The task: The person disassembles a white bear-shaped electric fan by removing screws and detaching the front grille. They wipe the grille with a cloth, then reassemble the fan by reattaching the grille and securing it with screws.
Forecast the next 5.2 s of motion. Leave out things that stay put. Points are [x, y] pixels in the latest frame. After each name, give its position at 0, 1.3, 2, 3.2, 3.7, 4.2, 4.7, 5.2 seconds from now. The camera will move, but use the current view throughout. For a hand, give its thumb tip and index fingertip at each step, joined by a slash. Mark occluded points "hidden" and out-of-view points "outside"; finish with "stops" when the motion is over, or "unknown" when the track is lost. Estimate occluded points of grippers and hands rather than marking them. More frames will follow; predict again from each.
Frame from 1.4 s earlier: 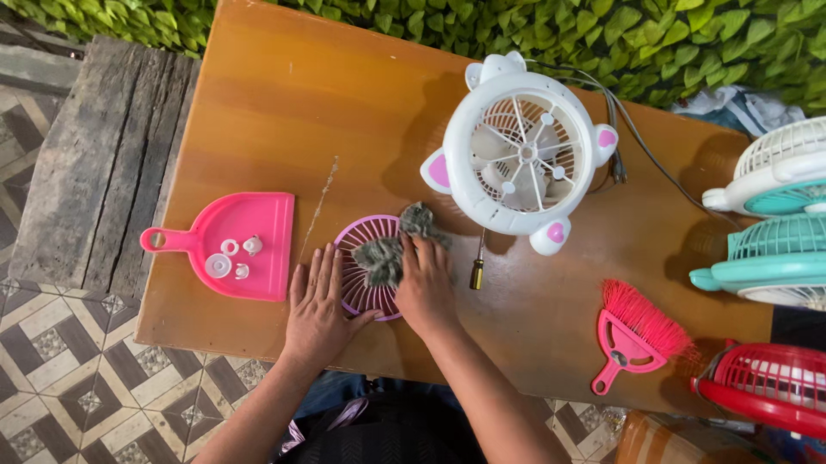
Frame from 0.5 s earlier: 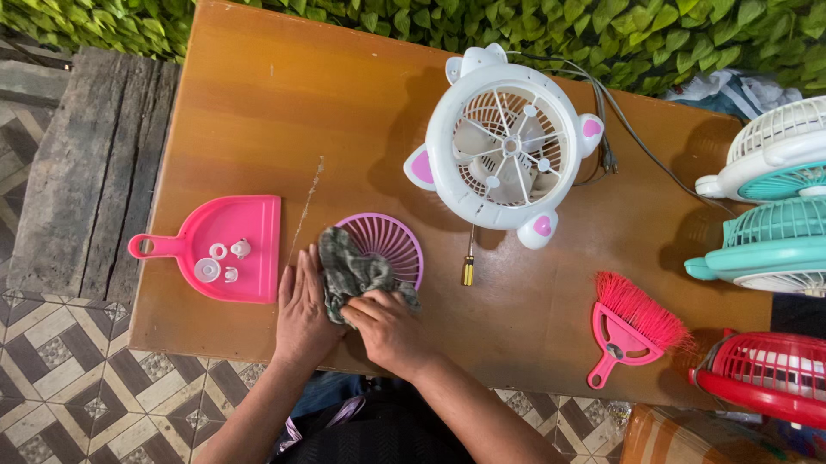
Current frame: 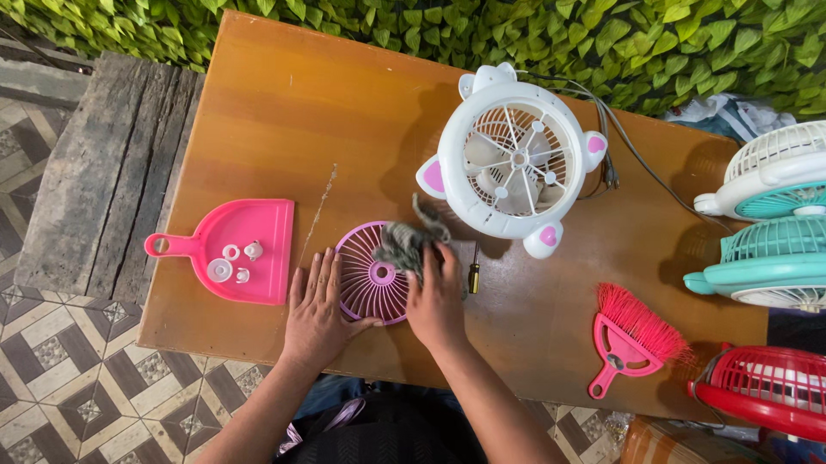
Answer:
round pink fan grille: [381, 272] [381, 286] [380, 255] [353, 302] [378, 294] [391, 301] [407, 274] [372, 272]
gray-green cloth: [410, 240] [336, 273] [307, 303] [382, 274] [352, 271] [335, 248] [349, 301] [358, 362]
left hand: [381, 325]/[332, 253] [348, 303]/[356, 269] [296, 315]/[286, 286] [374, 289]/[394, 253] [340, 285]/[358, 257] [332, 268]/[341, 235] [332, 328]/[342, 306] [324, 303]/[329, 284]
right hand: [412, 275]/[428, 247] [399, 313]/[408, 261] [395, 298]/[405, 276] [408, 282]/[384, 269] [423, 274]/[395, 275] [440, 293]/[415, 282] [466, 265]/[442, 248] [438, 258]/[418, 247]

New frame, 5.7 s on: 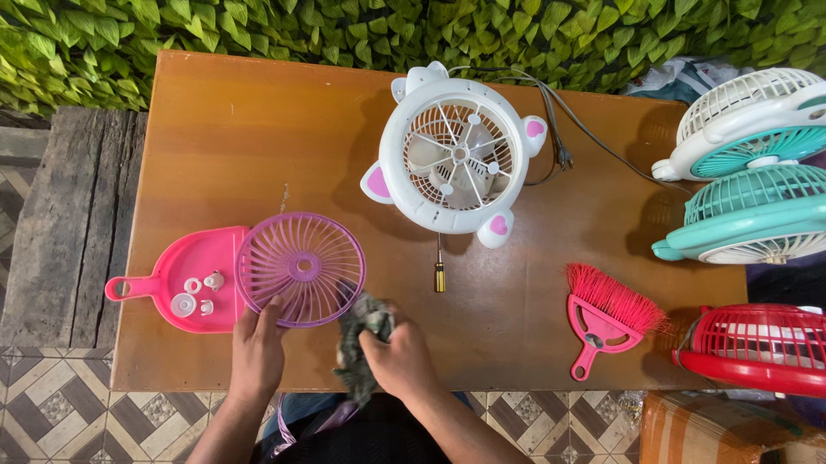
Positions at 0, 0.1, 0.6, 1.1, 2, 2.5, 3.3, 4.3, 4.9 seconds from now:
round pink fan grille: [302, 269] [308, 274] [315, 274] [343, 313] [309, 296] [330, 309] [328, 292] [334, 260] [334, 260]
gray-green cloth: [363, 345] [388, 308] [306, 299] [313, 278] [341, 327] [299, 318] [387, 319] [529, 286] [529, 286]
yellow and black screwdriver: [439, 271] [439, 271] [439, 271] [439, 271] [439, 271] [439, 271] [439, 271] [436, 265] [502, 311]
left hand: [282, 302]/[291, 291] [282, 307]/[288, 284] [267, 279]/[294, 294] [284, 298]/[311, 299] [244, 297]/[276, 304] [257, 309]/[290, 304] [266, 285]/[290, 291] [220, 292]/[187, 281] [221, 290]/[210, 284]
right hand: [366, 332]/[364, 312] [385, 315]/[402, 281] [307, 338]/[306, 301] [331, 306]/[327, 279] [337, 362]/[346, 335] [307, 361]/[299, 331] [401, 351]/[399, 321] [431, 281]/[458, 270] [480, 299]/[490, 308]

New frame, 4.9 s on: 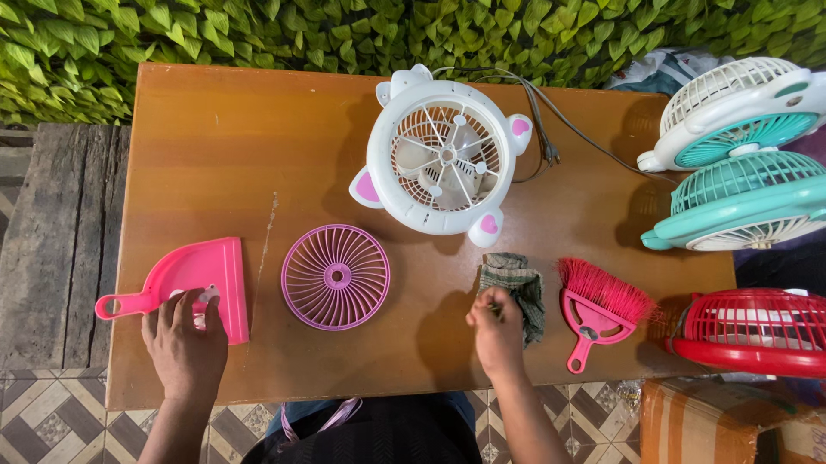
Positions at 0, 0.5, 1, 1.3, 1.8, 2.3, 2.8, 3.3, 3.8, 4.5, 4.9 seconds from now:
white bear-shaped fan: [441, 157] [433, 157] [438, 214] [438, 229] [445, 214] [441, 219] [434, 221] stops
yellow and black screwdriver: [494, 308] [495, 228] [512, 283] [495, 306] [518, 292] [519, 289] [554, 205] [505, 183] [501, 181] hidden hidden
small white plastic knob: [209, 295] [237, 308] [346, 271] [425, 230] [458, 206] [460, 210] [455, 214] [453, 212] [453, 210] hidden hidden
left hand: [213, 301]/[202, 296] [242, 317]/[231, 303] [338, 289]/[334, 264] [424, 247]/[414, 230] [450, 219]/[439, 210] [449, 226]/[444, 213] [449, 230]/[440, 216] [444, 232]/[441, 218] [442, 232]/[439, 216] [431, 242]/[431, 218] [436, 238]/[437, 217]
right hand: [472, 298]/[483, 306] [463, 220]/[466, 237] [481, 280]/[482, 288] [478, 301]/[475, 296] [502, 289]/[492, 288] [503, 290]/[497, 283] [535, 217]/[536, 209] [484, 196]/[488, 187] [478, 194]/[485, 186] [444, 201]/[461, 201] [456, 185]/[480, 185]

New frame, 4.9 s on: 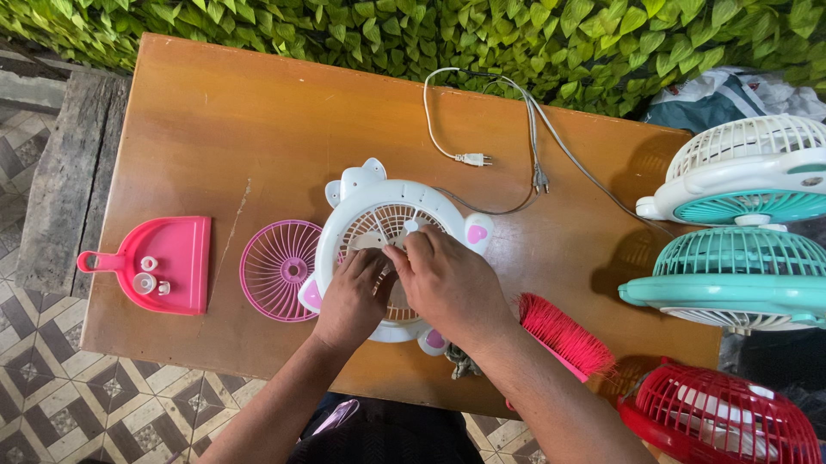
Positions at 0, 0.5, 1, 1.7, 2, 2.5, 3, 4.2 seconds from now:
left hand: [388, 279]/[392, 259] [387, 281]/[394, 262] [388, 281]/[394, 263] [382, 287]/[389, 274] [386, 288]/[390, 271] [390, 289]/[395, 267] [355, 291]/[349, 258] [351, 284]/[315, 247]
right hand: [388, 253]/[415, 256] [396, 257]/[420, 260] [395, 260]/[418, 261] [391, 280]/[400, 263] [388, 269]/[394, 239] [387, 273]/[382, 214] [399, 260]/[409, 238] [427, 282]/[436, 270]

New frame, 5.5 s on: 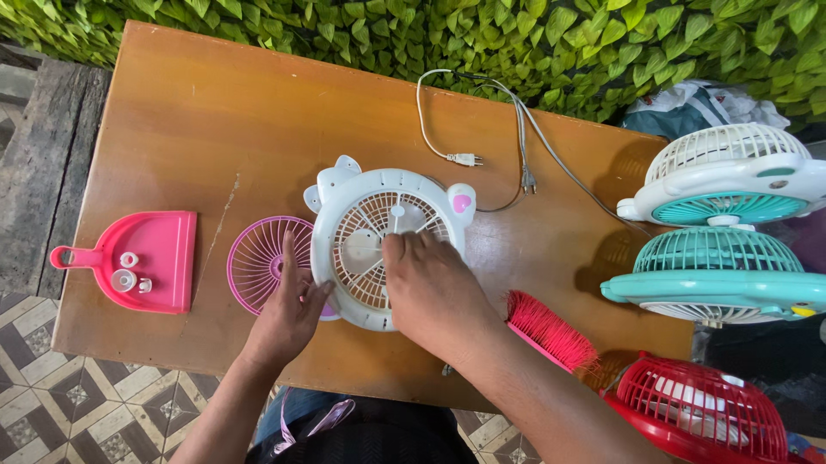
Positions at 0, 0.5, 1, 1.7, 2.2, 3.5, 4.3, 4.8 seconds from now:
round pink fan grille: [275, 264] [275, 264] [275, 264] [275, 264] [275, 264] [275, 264] [240, 281] [204, 292]
gray-green cloth: [446, 342] [446, 342] [446, 342] [446, 342] [446, 342] [446, 342] [446, 342] [429, 344]
white bear-shaped fan: [390, 249] [392, 248] [389, 250] [389, 249] [387, 250] [345, 238] stops
yellow and black screwdriver: hidden hidden hidden hidden hidden [500, 278] [456, 257] [466, 264]
left hand: [326, 286]/[299, 242] [334, 291]/[304, 245] [332, 290]/[301, 243] [331, 291]/[300, 244] [332, 290]/[301, 242] [269, 299]/[245, 289] [208, 315]/[192, 309] [180, 341]/[169, 342]
right hand: [395, 273]/[400, 260] [388, 273]/[401, 253] [402, 282]/[408, 249] [394, 275]/[402, 240] [398, 274]/[407, 259] [501, 288]/[496, 275] [451, 265]/[457, 259] [423, 301]/[429, 290]

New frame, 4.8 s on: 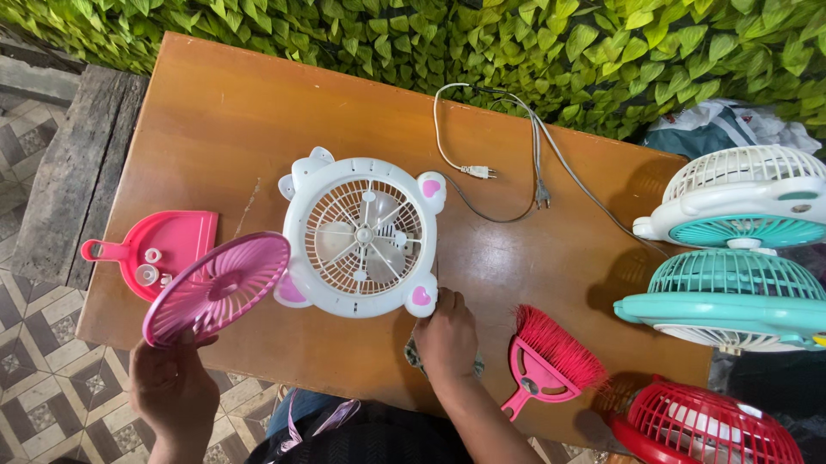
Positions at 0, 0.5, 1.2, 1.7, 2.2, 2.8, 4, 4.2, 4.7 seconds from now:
round pink fan grille: [217, 289] [273, 281] [355, 241] [361, 250] stops
gray-green cloth: [432, 351] [478, 339] [500, 348] stops
yellow and black screwdriver: [475, 274] [484, 281] [491, 291] stops
small white plastic ring: [152, 255] [152, 255] [152, 255] [152, 255] [152, 255] [152, 255] [152, 255] [144, 269] [211, 275]
left hand: [191, 336]/[181, 336] [230, 316]/[217, 305] [302, 282]/[309, 249] [328, 279]/[315, 240] [333, 278]/[315, 225] [287, 276]/[262, 236] [155, 288]/[130, 263] [152, 275]/[137, 261] [212, 290]/[205, 266]
right hand: [430, 309]/[437, 299] [477, 294]/[489, 288] [402, 249]/[415, 217] [397, 268]/[423, 231] [385, 279]/[402, 237] [318, 422]/[335, 413] [305, 358]/[313, 349] stops

